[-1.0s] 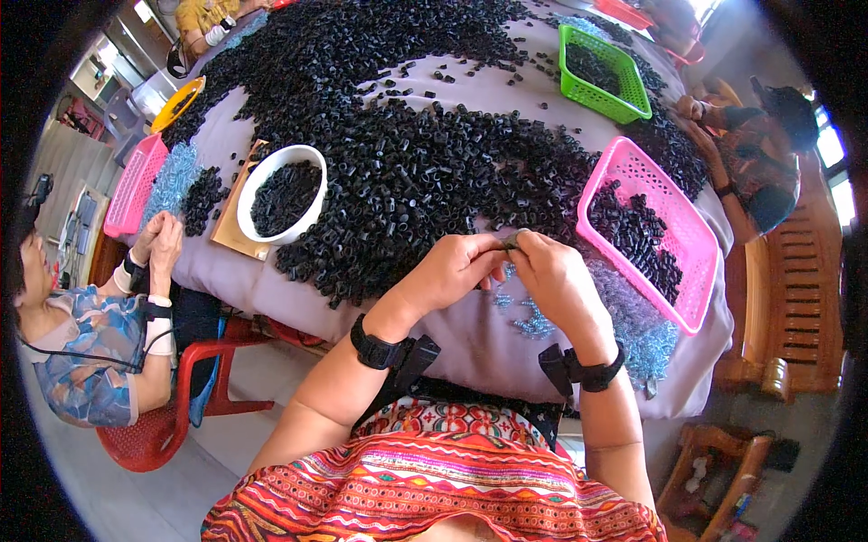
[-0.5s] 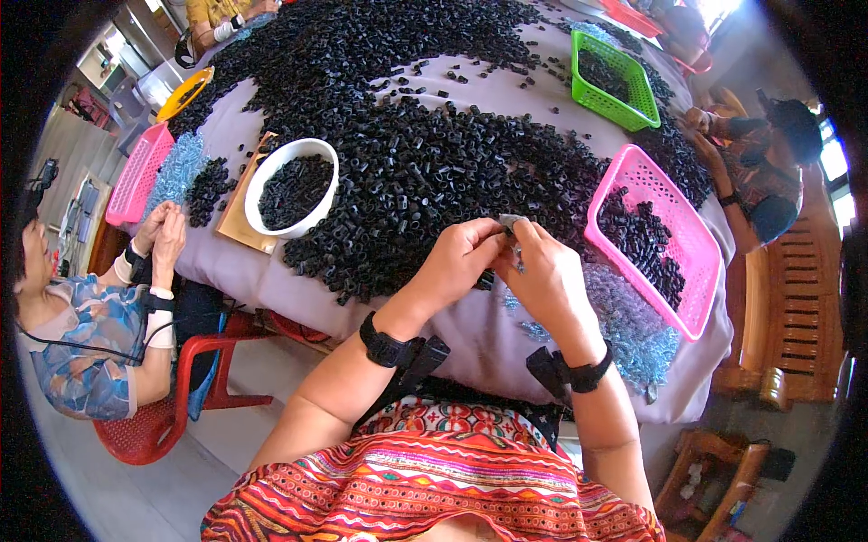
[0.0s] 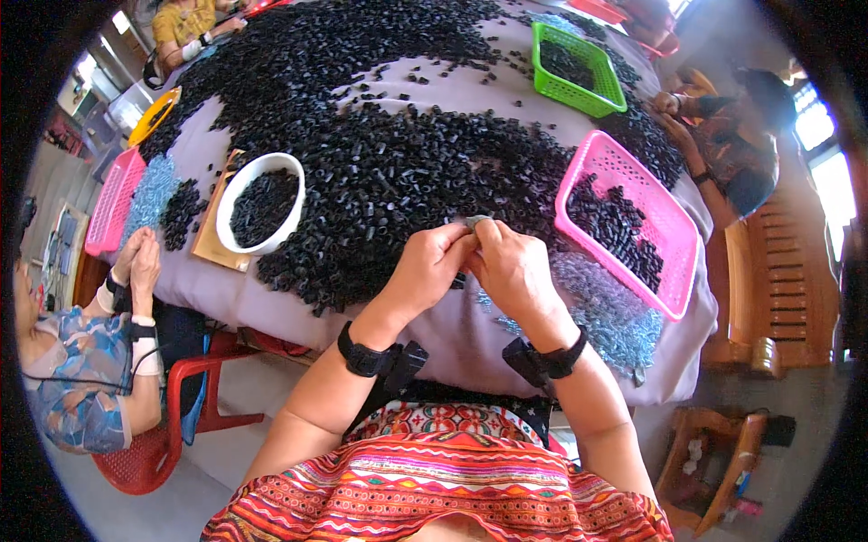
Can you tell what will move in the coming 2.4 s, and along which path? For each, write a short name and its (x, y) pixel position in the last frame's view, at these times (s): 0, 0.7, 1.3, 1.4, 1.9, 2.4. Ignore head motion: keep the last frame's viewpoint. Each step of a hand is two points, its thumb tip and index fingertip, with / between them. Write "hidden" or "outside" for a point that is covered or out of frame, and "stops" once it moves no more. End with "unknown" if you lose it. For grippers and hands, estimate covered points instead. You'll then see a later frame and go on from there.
small black plastic parts: (472, 228) (505, 217) (533, 208) (601, 191) hidden hidden
left hand: (473, 237)/(477, 240) (462, 228)/(470, 235) (457, 217)/(468, 231) (446, 206)/(459, 218) (439, 236)/(448, 239) (438, 241)/(443, 238)
right hand: (466, 254)/(481, 239) (463, 245)/(476, 232) (521, 225)/(547, 214) (581, 208)/(606, 192) (665, 471)/(692, 451) outside

